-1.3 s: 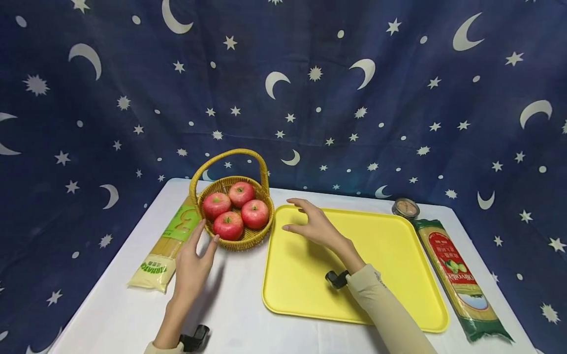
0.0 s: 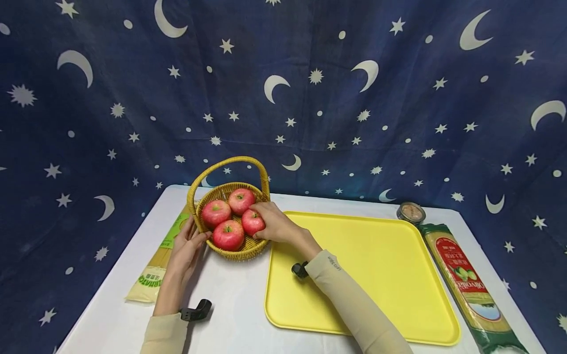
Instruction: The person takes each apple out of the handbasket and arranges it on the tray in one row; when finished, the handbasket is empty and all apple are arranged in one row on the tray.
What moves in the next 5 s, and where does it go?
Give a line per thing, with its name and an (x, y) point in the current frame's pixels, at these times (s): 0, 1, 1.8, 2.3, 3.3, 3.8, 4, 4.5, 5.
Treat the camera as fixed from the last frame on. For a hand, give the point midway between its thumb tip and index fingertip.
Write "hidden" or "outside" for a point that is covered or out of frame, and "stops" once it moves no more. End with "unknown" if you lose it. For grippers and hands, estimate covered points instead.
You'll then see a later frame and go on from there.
red apple: (253, 222) (261, 218) (294, 229) stops
right hand: (252, 223) (259, 218) (292, 228) (292, 232) (284, 222) (259, 222) (248, 223) (231, 228) (228, 233)

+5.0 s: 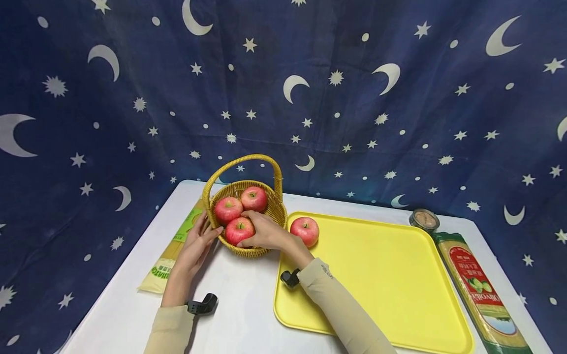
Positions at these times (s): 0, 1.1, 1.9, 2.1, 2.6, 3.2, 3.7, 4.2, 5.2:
red apple: (239, 232) (251, 226) (294, 221) (305, 221) (326, 225) (338, 234) (337, 236) stops
right hand: (240, 230) (251, 223) (296, 222) (307, 220) (329, 224) (342, 233) (340, 234) (337, 235) (312, 218)

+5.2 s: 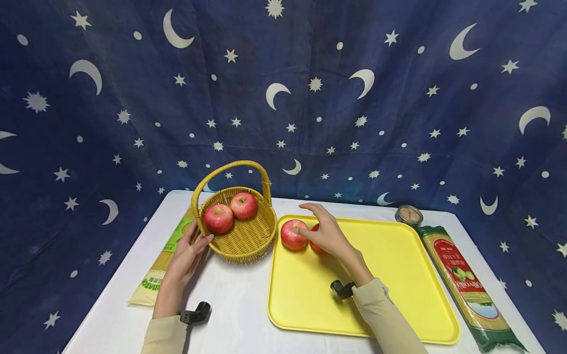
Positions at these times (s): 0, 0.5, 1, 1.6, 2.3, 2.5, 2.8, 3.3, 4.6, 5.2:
red apple: (244, 206) (244, 206) (244, 206) (243, 205) (243, 212) (244, 216) (244, 221) (244, 224) (298, 236) (323, 233)
right hand: (300, 220) (273, 215) (249, 215) (239, 206) (238, 212) (240, 216) (242, 221) (241, 222) (297, 235) (323, 232)

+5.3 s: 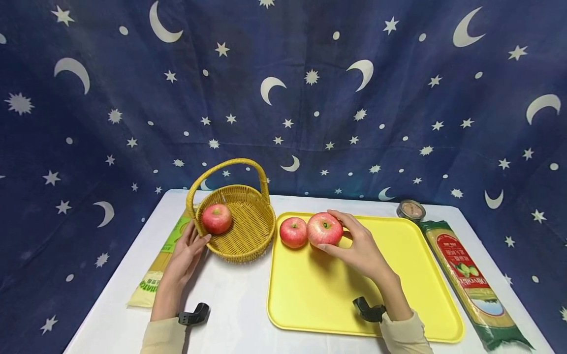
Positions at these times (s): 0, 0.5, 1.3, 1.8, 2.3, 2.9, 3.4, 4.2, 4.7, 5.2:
red apple: (325, 231) (346, 224) (356, 230) (354, 235) stops
right hand: (325, 230) (349, 222) (359, 227) (357, 232) (355, 236) (352, 228) (319, 223) (265, 220) (238, 216) (220, 214)

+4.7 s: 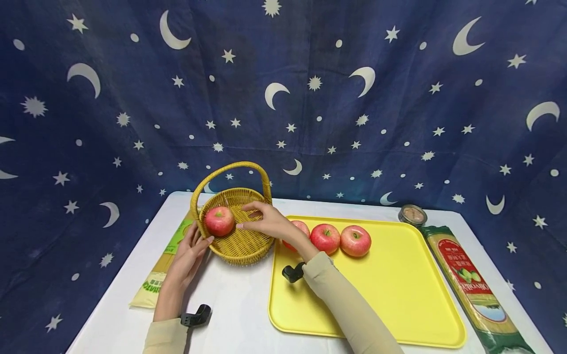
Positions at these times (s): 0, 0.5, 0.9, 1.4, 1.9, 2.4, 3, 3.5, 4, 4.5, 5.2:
red apple: (219, 221) (219, 221) (218, 222) (224, 234) (228, 238) (237, 236) (259, 231) (297, 232) (334, 235) (380, 233) (390, 239)
right hand: (241, 218) (224, 216) (217, 218) (220, 233) (226, 237) (234, 235) (255, 229) (294, 231) (333, 232) (382, 229) (392, 234)

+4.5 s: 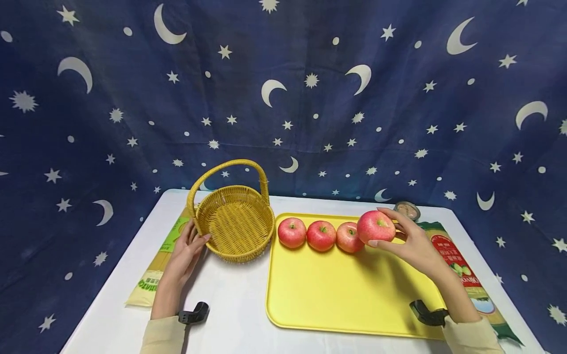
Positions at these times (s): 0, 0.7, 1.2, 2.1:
red apple: (376, 229) (385, 235) (382, 238) (381, 239)

